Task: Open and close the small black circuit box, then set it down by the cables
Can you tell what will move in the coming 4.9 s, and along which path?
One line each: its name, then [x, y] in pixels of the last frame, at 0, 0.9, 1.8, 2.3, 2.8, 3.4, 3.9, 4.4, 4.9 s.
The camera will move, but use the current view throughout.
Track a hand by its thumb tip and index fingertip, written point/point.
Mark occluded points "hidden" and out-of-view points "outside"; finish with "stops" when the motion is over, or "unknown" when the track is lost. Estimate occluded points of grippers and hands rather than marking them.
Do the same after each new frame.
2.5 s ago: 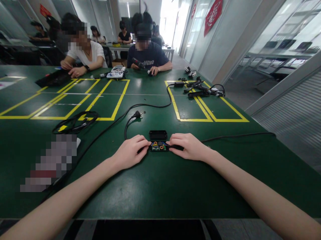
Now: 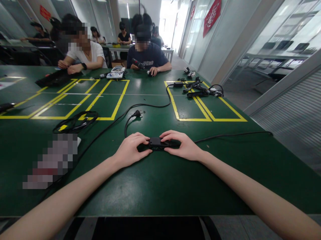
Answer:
black plastic box lid: [157, 141] [159, 148] [159, 154] [158, 154] [155, 152] [157, 151] [158, 150] [156, 147] [225, 98]
black plastic box base: [158, 148] [159, 152] [159, 158] [158, 158] [155, 158] [157, 156] [158, 156] [156, 152] [226, 102]
left hand: [149, 150]/[146, 148] [151, 154]/[153, 148] [158, 160]/[151, 154] [159, 159]/[151, 154] [160, 162]/[147, 157] [158, 159]/[146, 155] [150, 152]/[155, 146] [155, 152]/[156, 141] [152, 156]/[158, 154]
right hand: [165, 149]/[161, 144] [163, 155]/[155, 147] [161, 160]/[156, 153] [159, 160]/[159, 153] [163, 153]/[155, 150] [162, 160]/[153, 147] [161, 151]/[161, 148] [162, 154]/[152, 145] [221, 102]/[222, 95]

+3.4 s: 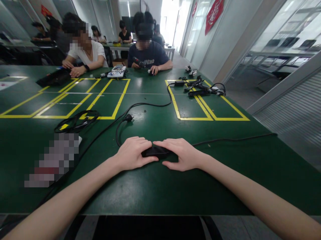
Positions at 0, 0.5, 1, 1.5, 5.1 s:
black plastic box lid: [157, 150] [158, 150] [156, 146] [226, 97] hidden
black plastic box base: [157, 155] [158, 155] [156, 151] [228, 101] [219, 115]
left hand: [159, 158]/[146, 155] [150, 152]/[155, 145] [155, 152]/[156, 140] [152, 155]/[158, 153] [152, 156]/[156, 155]
right hand: [163, 159]/[153, 146] [161, 150]/[161, 148] [162, 154]/[152, 145] [223, 101]/[224, 94] [215, 115]/[229, 112]

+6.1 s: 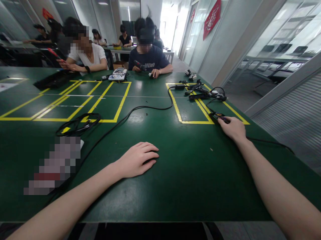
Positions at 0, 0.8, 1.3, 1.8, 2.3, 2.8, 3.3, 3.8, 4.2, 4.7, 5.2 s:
black plastic box lid: hidden [161, 141] [163, 141] [163, 140] [164, 138] [162, 134] [159, 133] stops
black plastic box base: [217, 120] [165, 157] [167, 157] [165, 157] [165, 156] [165, 155] [163, 155] [163, 150] stops
circuit board with black power cord: [218, 117] [165, 152] [165, 151] [165, 150] [165, 147] [164, 143] [162, 144] [160, 140] stops
left hand: [156, 160]/[159, 159] [159, 158]/[163, 149] [158, 156]/[164, 149] [156, 159]/[162, 142] [156, 160]/[161, 139] [155, 151]/[159, 139] [150, 145]/[155, 141] [148, 140]/[152, 138] [148, 138]/[152, 136] [146, 137]/[151, 136] [146, 140]/[151, 139]
right hand: [217, 119]/[219, 119] [168, 157]/[161, 150] [171, 152]/[166, 147] [171, 153]/[167, 149] [168, 148]/[168, 148] [168, 144]/[165, 141] [167, 152]/[163, 141] [166, 146]/[163, 136] [165, 144]/[165, 135] [173, 139]/[170, 138] [175, 139]/[174, 142]

